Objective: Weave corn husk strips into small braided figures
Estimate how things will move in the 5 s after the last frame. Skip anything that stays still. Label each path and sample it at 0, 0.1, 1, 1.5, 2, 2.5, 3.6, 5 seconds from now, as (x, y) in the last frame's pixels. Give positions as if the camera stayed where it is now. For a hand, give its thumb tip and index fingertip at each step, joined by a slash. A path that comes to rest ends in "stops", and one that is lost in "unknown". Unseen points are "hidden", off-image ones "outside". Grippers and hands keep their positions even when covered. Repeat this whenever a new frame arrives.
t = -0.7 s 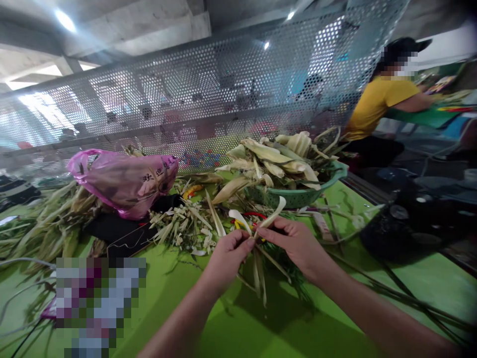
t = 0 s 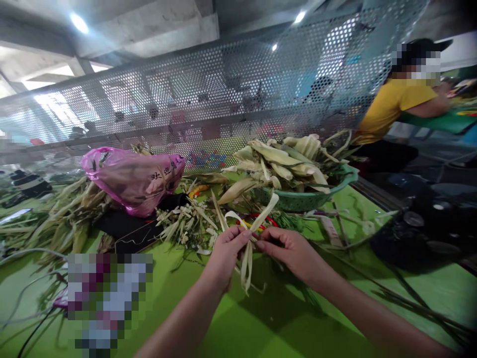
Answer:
braided corn husk strips: (250, 234) (252, 234) (240, 229) (242, 230) (253, 232) (242, 230) (253, 236) (254, 242)
left hand: (252, 230)/(250, 240) (256, 232)/(252, 241) (245, 225)/(245, 230) (249, 226)/(248, 233) (261, 235)/(259, 235) (249, 232)/(246, 235) (258, 235)/(254, 242) (258, 251)/(258, 258)
right hand: (255, 241)/(260, 247) (260, 234)/(256, 234) (265, 239)/(255, 234) (246, 265)/(237, 266) (263, 231)/(265, 233) (257, 252)/(252, 240) (263, 237)/(267, 230) (262, 240)/(262, 240)

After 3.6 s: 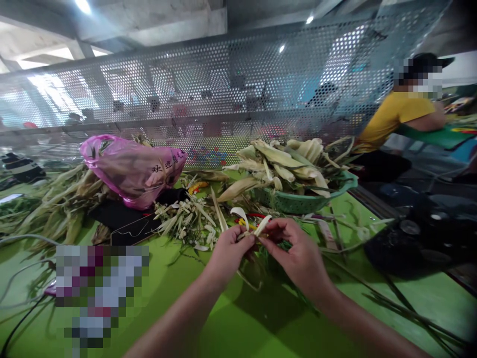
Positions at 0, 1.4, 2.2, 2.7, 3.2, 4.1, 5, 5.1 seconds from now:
braided corn husk strips: (253, 235) (254, 241) (255, 241) (254, 240) (255, 240) (256, 239) (259, 236) (263, 236)
left hand: (259, 234)/(254, 241) (258, 250)/(257, 257) (257, 244)/(257, 255) (251, 250)/(252, 237) (253, 242)/(250, 237) (254, 242)/(251, 240) (248, 239)/(249, 235) (258, 244)/(262, 235)
right hand: (263, 236)/(268, 229) (263, 239)/(262, 239) (260, 242)/(258, 245) (261, 238)/(260, 243) (267, 239)/(260, 244) (266, 240)/(262, 240) (268, 235)/(270, 229) (267, 241)/(267, 236)

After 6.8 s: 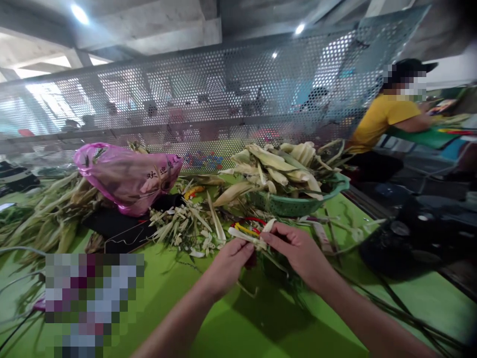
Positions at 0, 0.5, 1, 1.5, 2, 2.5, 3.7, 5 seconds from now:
braided corn husk strips: (258, 243) (257, 250) (264, 262) (265, 258) (264, 252) (252, 239) (258, 254) (240, 232)
left hand: (258, 243)/(255, 259) (264, 248)/(261, 265) (274, 272)/(271, 279) (273, 260)/(278, 267) (268, 250)/(267, 258) (255, 239)/(256, 238) (273, 265)/(279, 269) (244, 232)/(243, 231)
right hand: (261, 233)/(264, 243) (263, 231)/(270, 237) (257, 245)/(259, 249) (266, 227)/(264, 216) (263, 230)/(271, 242) (261, 232)/(263, 244) (258, 245)/(262, 252) (253, 254)/(262, 267)

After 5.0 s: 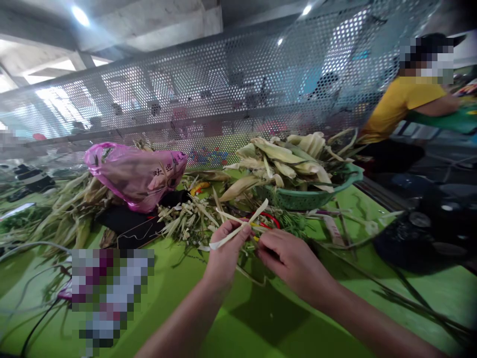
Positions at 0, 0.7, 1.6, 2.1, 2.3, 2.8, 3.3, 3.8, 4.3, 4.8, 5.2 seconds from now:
braided corn husk strips: (247, 226) (257, 233) (261, 243) (264, 244) (262, 237) (262, 236) (266, 238) (268, 239) (267, 237) (258, 229) (256, 231)
left hand: (251, 226)/(251, 225) (261, 233)/(266, 233) (266, 251)/(263, 227) (275, 258)/(267, 224) (271, 242)/(265, 233) (265, 237)/(261, 247) (268, 240)/(271, 238) (275, 249)/(282, 244) (271, 243)/(278, 245) (261, 234)/(260, 229) (263, 231)/(262, 233)
right hand: (261, 247)/(271, 260) (267, 230)/(266, 231) (261, 243)/(263, 241) (263, 237)/(267, 241) (266, 235)/(265, 238) (268, 238)/(269, 241) (269, 233)/(266, 233) (268, 231)/(267, 232) (268, 228)/(266, 232) (259, 243)/(257, 229) (258, 244)/(255, 243)

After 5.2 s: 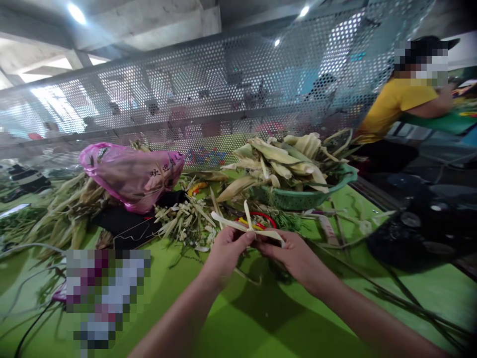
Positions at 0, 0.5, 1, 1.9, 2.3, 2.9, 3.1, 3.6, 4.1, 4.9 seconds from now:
left hand: (258, 231)/(258, 233) (248, 228)/(243, 234) (255, 231)/(249, 235) (253, 230)/(248, 232) (254, 233)/(248, 232) (261, 235)/(257, 237) (262, 237)/(255, 236) (252, 242)/(253, 243) (268, 242)/(266, 238) (255, 235)/(258, 237)
right hand: (253, 244)/(251, 243) (255, 241)/(254, 240) (253, 239)/(253, 242) (264, 239)/(256, 233) (255, 255)/(245, 258) (264, 232)/(267, 237) (262, 233)/(265, 236) (263, 243)/(257, 244) (263, 233)/(263, 234) (262, 233)/(260, 231)

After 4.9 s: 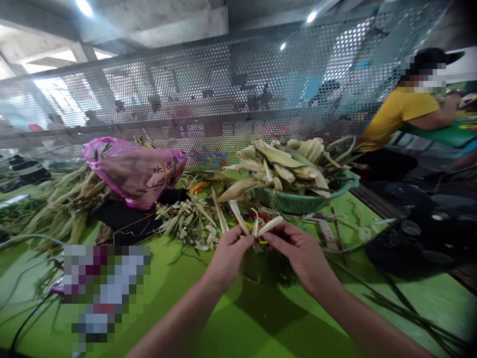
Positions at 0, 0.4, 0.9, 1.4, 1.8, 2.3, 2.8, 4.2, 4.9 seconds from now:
braided corn husk strips: (254, 237) (251, 240) (261, 237) (261, 243) (257, 245) (256, 246) (256, 246) (255, 245) (239, 226)
left hand: (257, 236)/(259, 238) (258, 247)/(255, 252) (264, 247)/(259, 255) (262, 250)/(259, 252) (257, 254)/(253, 258) (258, 253)/(256, 260) (258, 255)/(256, 262) (259, 255)/(255, 259) (243, 223)/(240, 225)
right hand: (265, 234)/(262, 232) (265, 247)/(253, 243) (262, 237)/(268, 237) (274, 230)/(271, 227) (266, 244)/(261, 243) (264, 244)/(261, 247) (264, 245)/(262, 250) (263, 245)/(259, 249) (241, 246)/(241, 248)

